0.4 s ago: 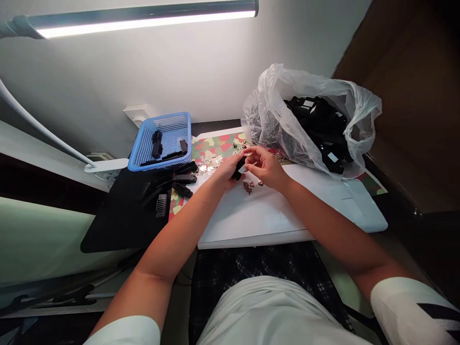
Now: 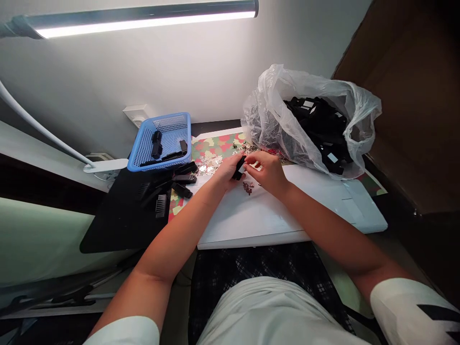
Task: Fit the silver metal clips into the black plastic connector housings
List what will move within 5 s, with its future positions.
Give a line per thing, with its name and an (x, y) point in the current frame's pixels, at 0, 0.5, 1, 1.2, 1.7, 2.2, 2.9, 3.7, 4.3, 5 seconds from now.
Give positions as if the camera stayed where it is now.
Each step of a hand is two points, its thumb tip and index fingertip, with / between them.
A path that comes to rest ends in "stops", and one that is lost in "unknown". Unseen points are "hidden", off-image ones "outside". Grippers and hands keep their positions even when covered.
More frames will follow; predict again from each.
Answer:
black plastic connector housing: (239, 169) (245, 170) (301, 121) hidden hidden hidden hidden hidden hidden hidden
black plastic connector housing: hidden hidden hidden hidden hidden hidden hidden hidden (193, 160) (234, 172)
small white label: (242, 169) (245, 170) (299, 121) hidden hidden hidden hidden hidden hidden hidden
small white label: hidden hidden hidden hidden hidden hidden hidden (342, 182) (281, 176) (240, 170)
left hand: (248, 150)/(246, 157) (250, 152)/(250, 159) (210, 129)/(219, 133) (147, 104)/(155, 107) (184, 171)/(185, 168) (195, 181)/(189, 178) (190, 177)/(186, 179) (190, 177)/(186, 179) (174, 130)/(197, 149) (239, 161)/(242, 163)
right hand: (245, 166)/(244, 164) (248, 153)/(244, 153) (291, 128)/(305, 115) (336, 115)/(350, 90) (378, 209)/(369, 206) (342, 199)/(343, 196) (351, 190)/(350, 186) (344, 183)/(341, 179) (292, 178)/(286, 175) (240, 170)/(239, 166)

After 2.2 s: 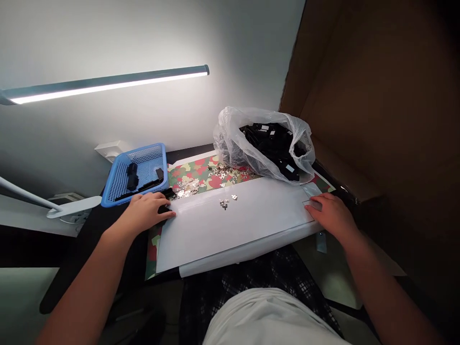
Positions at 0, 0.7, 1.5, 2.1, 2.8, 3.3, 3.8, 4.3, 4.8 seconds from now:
black plastic connector housing: hidden hidden hidden (171, 194) (212, 196) (213, 197) (213, 197) (213, 197) (204, 189)
small white label: hidden hidden (304, 189) (248, 195) (215, 195) (216, 196) (216, 197) (215, 195) (204, 188)
left hand: (177, 211)/(171, 209) (171, 208)/(168, 210) (172, 207)/(168, 210) (151, 171)/(173, 184) (215, 186)/(218, 188) (217, 186)/(217, 189) (217, 186)/(217, 189) (217, 186)/(221, 187) (205, 180)/(208, 179)
right hand: (307, 205)/(309, 201) (311, 196)/(310, 192) (305, 191)/(303, 188) (256, 196)/(253, 193) (215, 195)/(215, 191) (216, 197)/(215, 194) (217, 196)/(215, 195) (213, 196)/(217, 189) (224, 197)/(225, 194)

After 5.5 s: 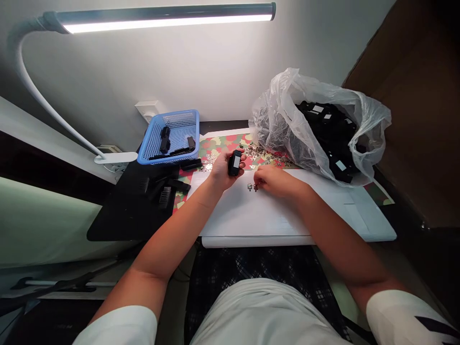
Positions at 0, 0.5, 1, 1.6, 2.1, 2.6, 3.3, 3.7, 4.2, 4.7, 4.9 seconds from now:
black plastic connector housing: (235, 163) (236, 164) (240, 164) (250, 166) (250, 163) (249, 167) (251, 172) (267, 170) (270, 175) (237, 151) (238, 153)
small white label: (236, 162) (239, 163) hidden hidden (248, 165) hidden hidden hidden (267, 176) hidden hidden
silver metal clip: hidden hidden (258, 167) (259, 158) (266, 155) (259, 154) (258, 160) (258, 159) hidden hidden hidden
left hand: (235, 153)/(240, 151) (236, 154)/(242, 152) (250, 152)/(247, 156) (255, 162)/(252, 158) (260, 167)/(256, 161) (252, 152)/(257, 162) (259, 159)/(258, 169) (260, 162)/(258, 159) (259, 166)/(258, 168) (233, 144)/(232, 145) (233, 145)/(234, 146)
right hand: (260, 183)/(255, 186) (260, 187)/(257, 190) (259, 171)/(257, 169) (259, 156)/(263, 155) (264, 152)/(268, 151) (262, 154)/(261, 156) (260, 161)/(255, 162) (261, 159)/(257, 161) (259, 166)/(255, 170) (267, 159)/(263, 157) (265, 164)/(262, 164)

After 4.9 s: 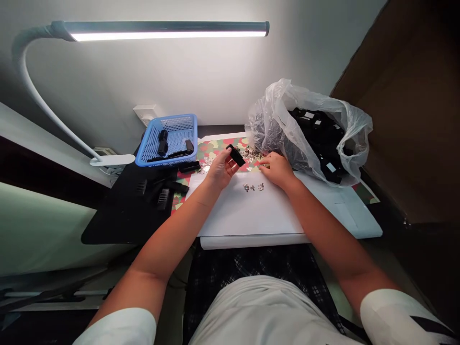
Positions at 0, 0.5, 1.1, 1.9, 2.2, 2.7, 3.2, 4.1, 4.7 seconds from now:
black plastic connector housing: (236, 155) (236, 161) (240, 163) (241, 162) (241, 165) (247, 155) (257, 170) (259, 171) (256, 164)
left hand: (230, 148)/(231, 149) (235, 149)/(244, 154) (239, 151)/(246, 154) (240, 151)/(247, 154) (239, 151)/(246, 156) (247, 157)/(240, 150) (255, 162)/(254, 157) (256, 173)/(259, 166) (252, 164)/(250, 161)
right hand: (261, 167)/(258, 166) (248, 169)/(247, 169) (242, 174)/(241, 174) (244, 172)/(244, 166) (242, 175)/(245, 167) (252, 156)/(250, 160) (255, 160)/(249, 159) (256, 168)/(255, 164) (249, 168)/(250, 146)

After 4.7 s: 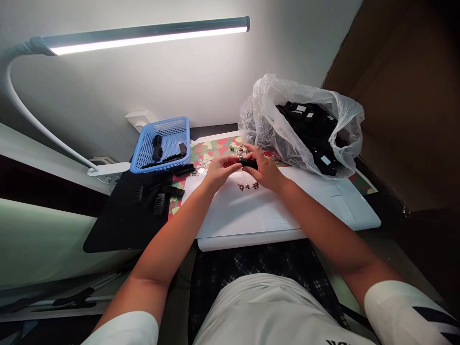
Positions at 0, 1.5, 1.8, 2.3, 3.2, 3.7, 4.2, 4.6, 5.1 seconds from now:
black plastic connector housing: (249, 164) (258, 151) hidden hidden hidden hidden hidden hidden hidden
black plastic connector housing: hidden hidden hidden hidden hidden hidden hidden (187, 176) (230, 171)
small white label: hidden hidden hidden hidden (336, 177) (328, 190) (311, 206) (270, 186) (237, 169)
left hand: (244, 164)/(243, 161) (233, 151)/(236, 152) (241, 157)/(244, 157) (248, 177)/(252, 176) (248, 176)/(253, 174) (247, 175)/(253, 173) (164, 188)/(179, 187) (196, 180)/(196, 173) (232, 160)/(235, 165)
right hand: (243, 168)/(241, 146) (255, 151)/(254, 131) (337, 132)/(338, 107) (338, 196)/(342, 185) (337, 180)/(339, 172) (331, 191)/(335, 187) (317, 215)/(309, 203) (267, 188)/(268, 181) (238, 166)/(237, 162)

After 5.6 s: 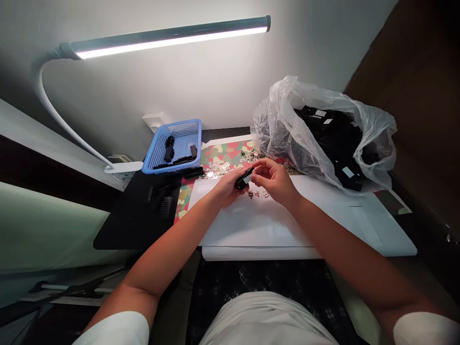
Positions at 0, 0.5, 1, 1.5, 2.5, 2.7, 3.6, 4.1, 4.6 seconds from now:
left hand: (250, 167)/(251, 173) (251, 168)/(252, 173) (253, 168)/(254, 174) (253, 171)/(254, 175) (248, 175)/(250, 178) (249, 178)/(253, 183) (249, 175)/(249, 183) (251, 168)/(250, 173) (243, 163)/(243, 171)
right hand: (249, 176)/(252, 168) (250, 177)/(253, 171) (250, 177)/(253, 171) (243, 183)/(246, 170) (251, 184)/(247, 180) (251, 182)/(249, 185) (259, 174)/(254, 181) (252, 172)/(250, 167) (260, 164)/(261, 167)

